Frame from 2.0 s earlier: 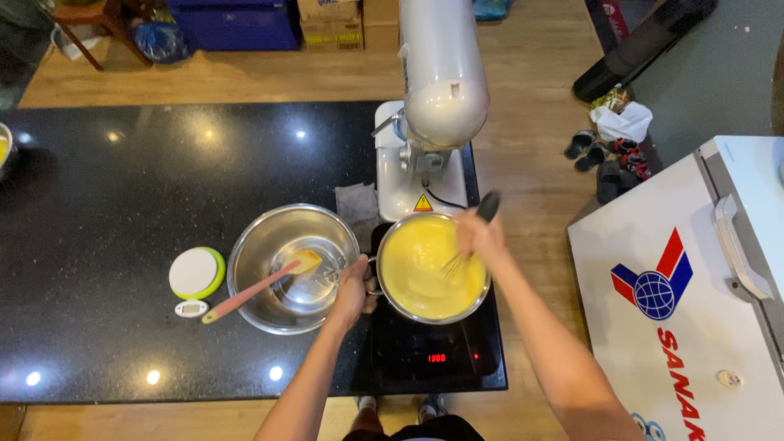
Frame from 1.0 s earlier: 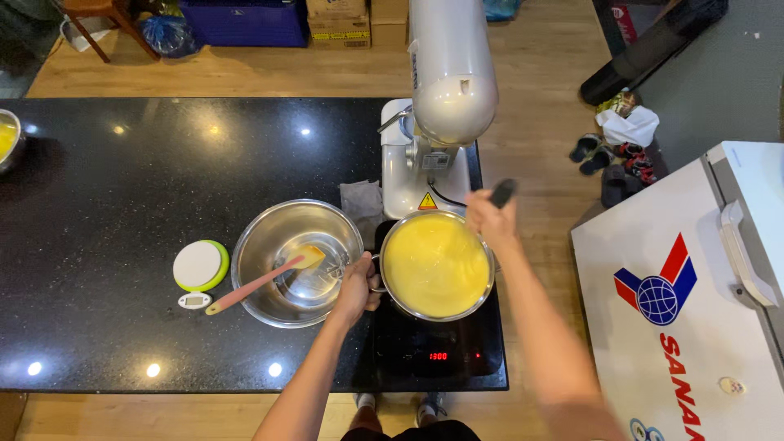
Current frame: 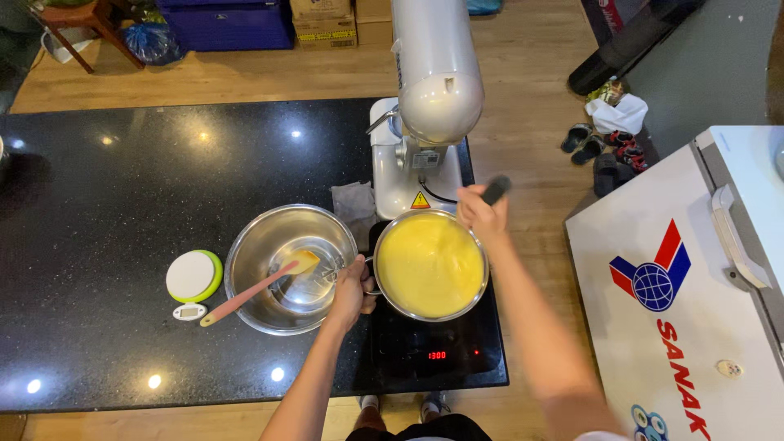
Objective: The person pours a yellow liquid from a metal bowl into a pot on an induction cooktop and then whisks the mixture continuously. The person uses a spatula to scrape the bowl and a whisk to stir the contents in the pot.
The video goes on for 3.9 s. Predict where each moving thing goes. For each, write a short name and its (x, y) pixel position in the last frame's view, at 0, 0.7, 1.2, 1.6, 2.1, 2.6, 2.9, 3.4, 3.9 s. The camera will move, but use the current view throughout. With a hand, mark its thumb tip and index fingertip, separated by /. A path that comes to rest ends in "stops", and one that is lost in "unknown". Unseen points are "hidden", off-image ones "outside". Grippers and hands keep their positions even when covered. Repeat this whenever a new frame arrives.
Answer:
wire whisk with black handle: (475, 218) (466, 220) (452, 229) (468, 224) (461, 223) (472, 224) (471, 226) (454, 235) (463, 222)
right hand: (457, 201)/(471, 223) (466, 193)/(469, 215) (439, 212)/(451, 219) (459, 190)/(464, 218) (477, 193)/(477, 224) (450, 209)/(460, 227) (448, 213)/(459, 224) (450, 209)/(470, 230) (470, 194)/(476, 215)

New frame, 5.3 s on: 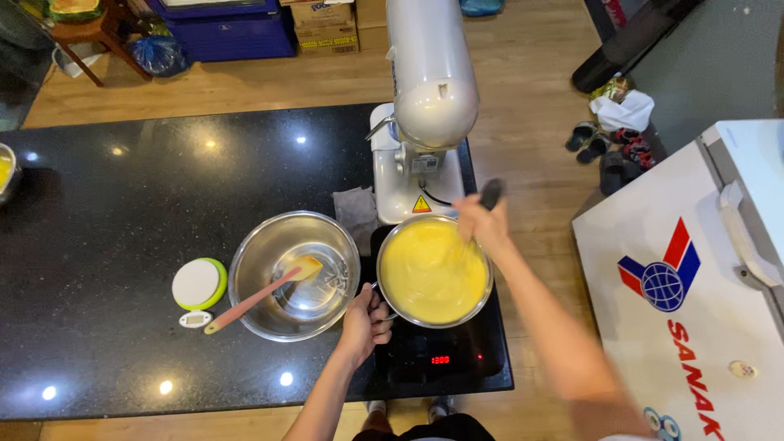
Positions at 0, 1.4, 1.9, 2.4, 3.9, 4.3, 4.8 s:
wire whisk with black handle: (473, 224) (467, 250) (467, 234) (460, 246) (488, 225) (470, 235) (481, 218)
left hand: (368, 283)/(373, 305) (365, 256)/(366, 256) (374, 224)/(382, 238) (374, 236)/(373, 257) (369, 248)/(377, 268) stops
right hand: (453, 213)/(465, 229) (468, 215)/(481, 239) (448, 223)/(460, 244) (464, 212)/(474, 232) (471, 206)/(486, 230) (478, 204)/(482, 219) (464, 206)/(476, 221)

